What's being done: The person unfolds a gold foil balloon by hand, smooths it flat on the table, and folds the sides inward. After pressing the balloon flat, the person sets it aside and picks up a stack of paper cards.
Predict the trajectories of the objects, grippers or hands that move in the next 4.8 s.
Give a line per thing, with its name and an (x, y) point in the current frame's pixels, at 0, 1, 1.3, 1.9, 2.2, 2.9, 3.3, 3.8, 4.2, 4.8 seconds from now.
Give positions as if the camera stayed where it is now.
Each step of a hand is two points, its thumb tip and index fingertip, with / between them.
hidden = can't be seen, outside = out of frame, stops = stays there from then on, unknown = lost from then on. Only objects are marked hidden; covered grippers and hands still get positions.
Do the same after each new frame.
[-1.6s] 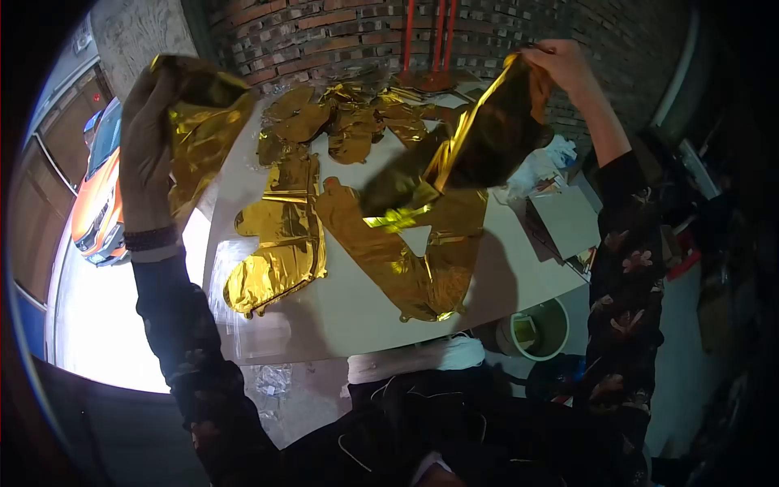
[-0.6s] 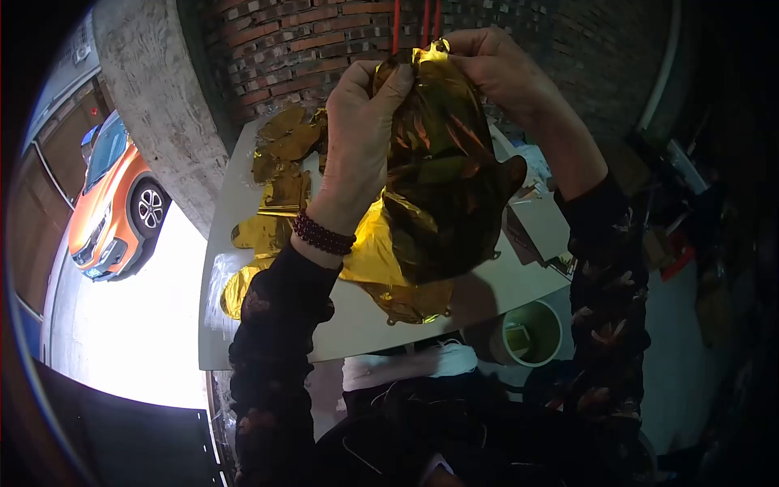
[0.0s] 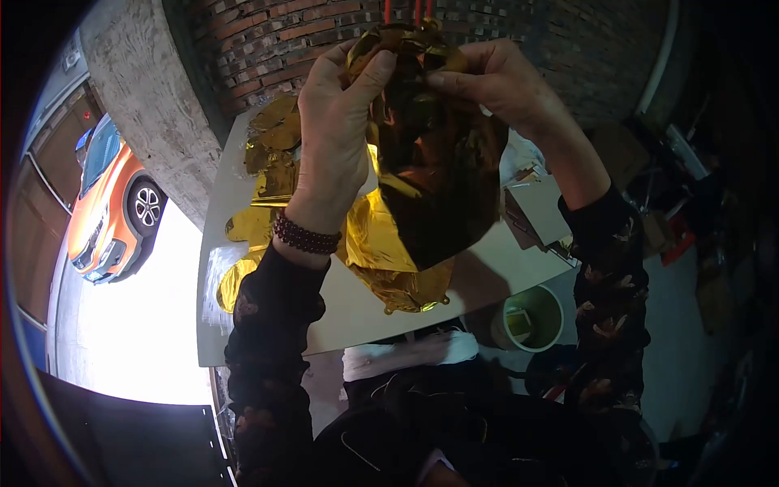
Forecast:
gold foil letter balloon: (432, 170) (425, 182) (444, 176) (442, 171) (440, 178) (396, 225) (396, 233) (396, 238) (406, 243) (397, 250)
left hand: (390, 56)/(378, 43) (403, 95)/(398, 89) (416, 209)/(412, 198) (381, 214)/(383, 202) (368, 208)/(370, 198) (365, 174)/(376, 171) (353, 185)/(366, 180) (360, 194)/(371, 174) (385, 308)/(389, 246) (368, 269)/(361, 238)
right hand: (424, 79)/(422, 84) (418, 61)/(409, 74) (440, 36)/(445, 57) (473, 36)/(487, 54) (473, 43)/(489, 62) (388, 289)/(378, 277) (389, 299)/(379, 287) (441, 259)/(427, 240) (460, 244)/(461, 234) (452, 265)/(453, 257)

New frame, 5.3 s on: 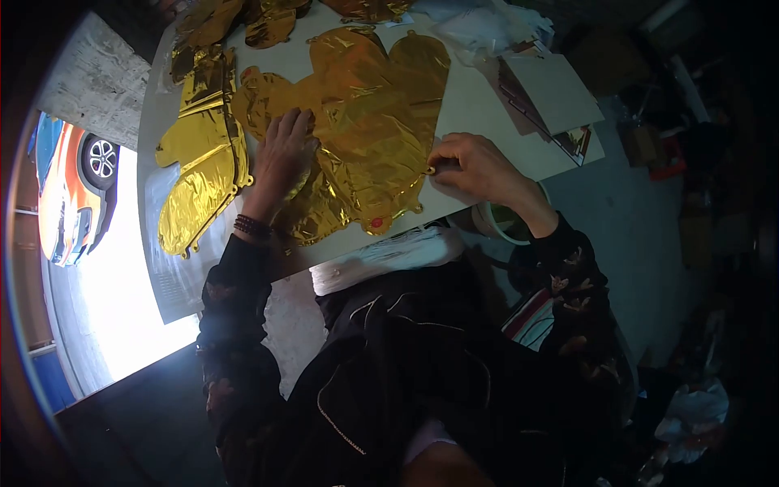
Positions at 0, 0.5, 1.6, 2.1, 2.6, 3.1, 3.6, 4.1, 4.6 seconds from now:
gold foil letter balloon: (368, 140) (359, 138) (344, 137) (343, 150) (354, 154) (353, 155) (349, 160) (354, 164) (354, 165)
left hand: (312, 142)/(306, 111) (312, 142)/(307, 114) (311, 138)/(307, 107) (350, 161)/(346, 121) (324, 149)/(311, 111) (308, 139)/(294, 108) (308, 141)/(306, 125) (313, 136)/(304, 115) (318, 141)/(313, 121)
right hand: (439, 180)/(438, 165) (426, 148)/(429, 123) (382, 115)/(386, 76) (379, 137)/(372, 97) (423, 178)/(430, 139) (424, 188)/(422, 174) (425, 198)/(426, 195) (423, 214)/(430, 192) (416, 215)/(426, 191)

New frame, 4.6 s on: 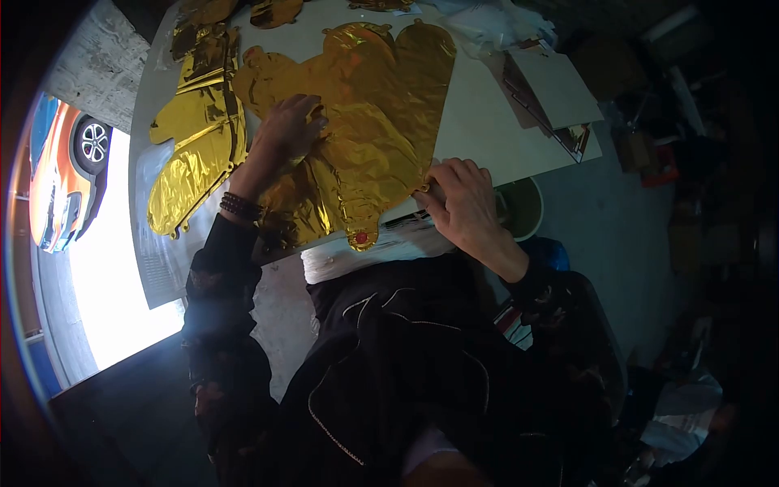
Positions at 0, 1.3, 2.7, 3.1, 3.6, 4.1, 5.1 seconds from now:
gold foil letter balloon: (363, 140) (370, 134) (313, 158) stops
creased gold foil letter balloon: (201, 125) (201, 125) (198, 126) (193, 131) (191, 130) (189, 132) (177, 130)
left hand: (321, 121)/(316, 101) (386, 159)/(386, 113) (199, 192)/(182, 167) (190, 196)/(177, 173) (191, 196)/(183, 176) (190, 194)/(187, 179) (211, 165)/(200, 155)
right hand: (419, 199)/(430, 176) (428, 201)/(434, 176) (237, 168)/(230, 159) (229, 159)/(225, 154) (213, 149)/(219, 148) (220, 164)/(212, 163) (182, 110)/(185, 103)

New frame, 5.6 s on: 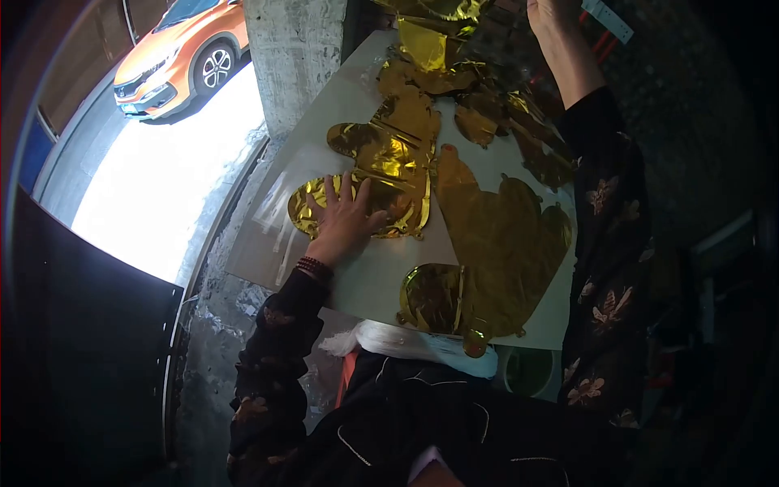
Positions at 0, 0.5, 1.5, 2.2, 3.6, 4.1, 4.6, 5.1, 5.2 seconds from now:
creased gold foil letter balloon: (438, 24) (440, 208) (504, 245) (511, 265) (499, 272) (502, 276) stops
left hand: (383, 213)/(367, 178) (375, 117)/(411, 118) (531, 136)/(532, 138) (517, 201)/(513, 172) (436, 324)/(469, 267) (437, 326)/(470, 269) (441, 326)/(471, 269) (452, 321)/(468, 286) (451, 319)/(467, 287)
right hand: outside (568, 247)/(568, 241) (502, 360)/(492, 355) (554, 310)/(553, 307) (530, 305)/(535, 288) (540, 297)/(539, 277) (539, 307)/(537, 292) (527, 329)/(529, 320) (526, 327)/(528, 320)

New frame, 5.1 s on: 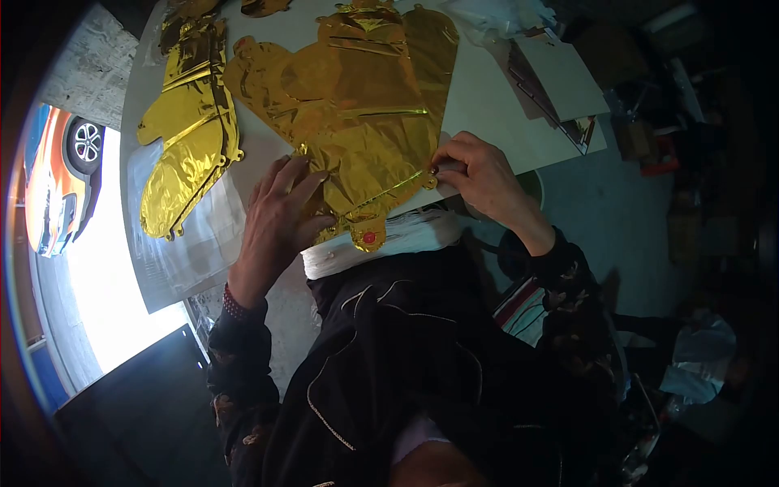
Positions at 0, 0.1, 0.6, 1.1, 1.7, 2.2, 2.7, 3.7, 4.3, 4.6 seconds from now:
creased gold foil letter balloon: (365, 128) (367, 128) (368, 126) (367, 129) (366, 135) (366, 134) (365, 136) (370, 121) (366, 116) (360, 107)
left hand: (328, 222)/(318, 172) (327, 220)/(319, 173) (323, 211)/(320, 173) (310, 209)/(304, 172) (308, 222)/(304, 186) (309, 226)/(303, 192) (305, 223)/(299, 192) (392, 182)/(410, 131) (397, 184)/(409, 140) (392, 163)/(401, 115)
right hand: (441, 175)/(438, 162) (440, 173)/(438, 162) (436, 171)/(431, 160) (439, 164)/(431, 158) (431, 191)/(438, 175) (432, 195)/(437, 176) (431, 192)/(434, 174) (467, 173)/(468, 152) (427, 123)/(426, 87) (425, 113)/(426, 77)

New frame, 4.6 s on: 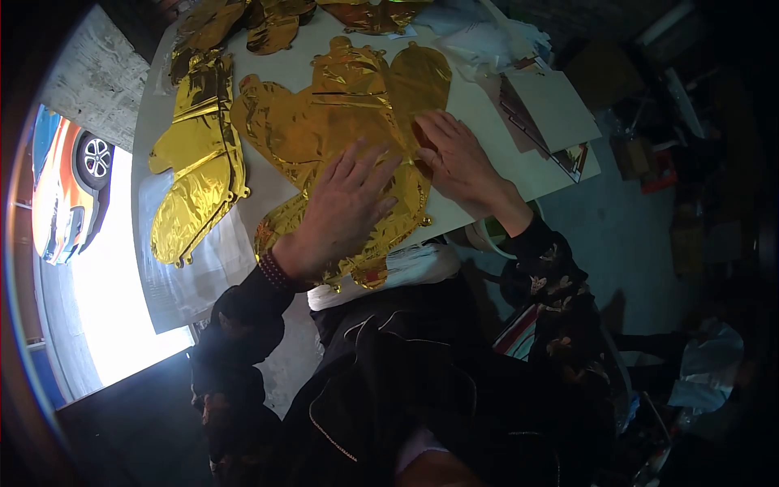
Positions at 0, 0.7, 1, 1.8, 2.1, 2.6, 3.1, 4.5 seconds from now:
creased gold foil letter balloon: (355, 152) (363, 162) (365, 166) (365, 174) (366, 174) (366, 175) (358, 184) (368, 172)
left hand: (387, 203)/(395, 158) (388, 179)/(385, 137) (387, 178)/(389, 136) (381, 172)/(388, 136) (380, 172)/(388, 135) (389, 197)/(403, 156) (382, 208)/(392, 172) (351, 238)/(368, 219)
right hand: (419, 153)/(419, 118) (382, 120)/(380, 89) (405, 137)/(406, 114) (426, 234)/(432, 212) (425, 231)/(432, 214) (432, 236)/(435, 207) (381, 272)/(373, 263) (424, 235)/(427, 223)

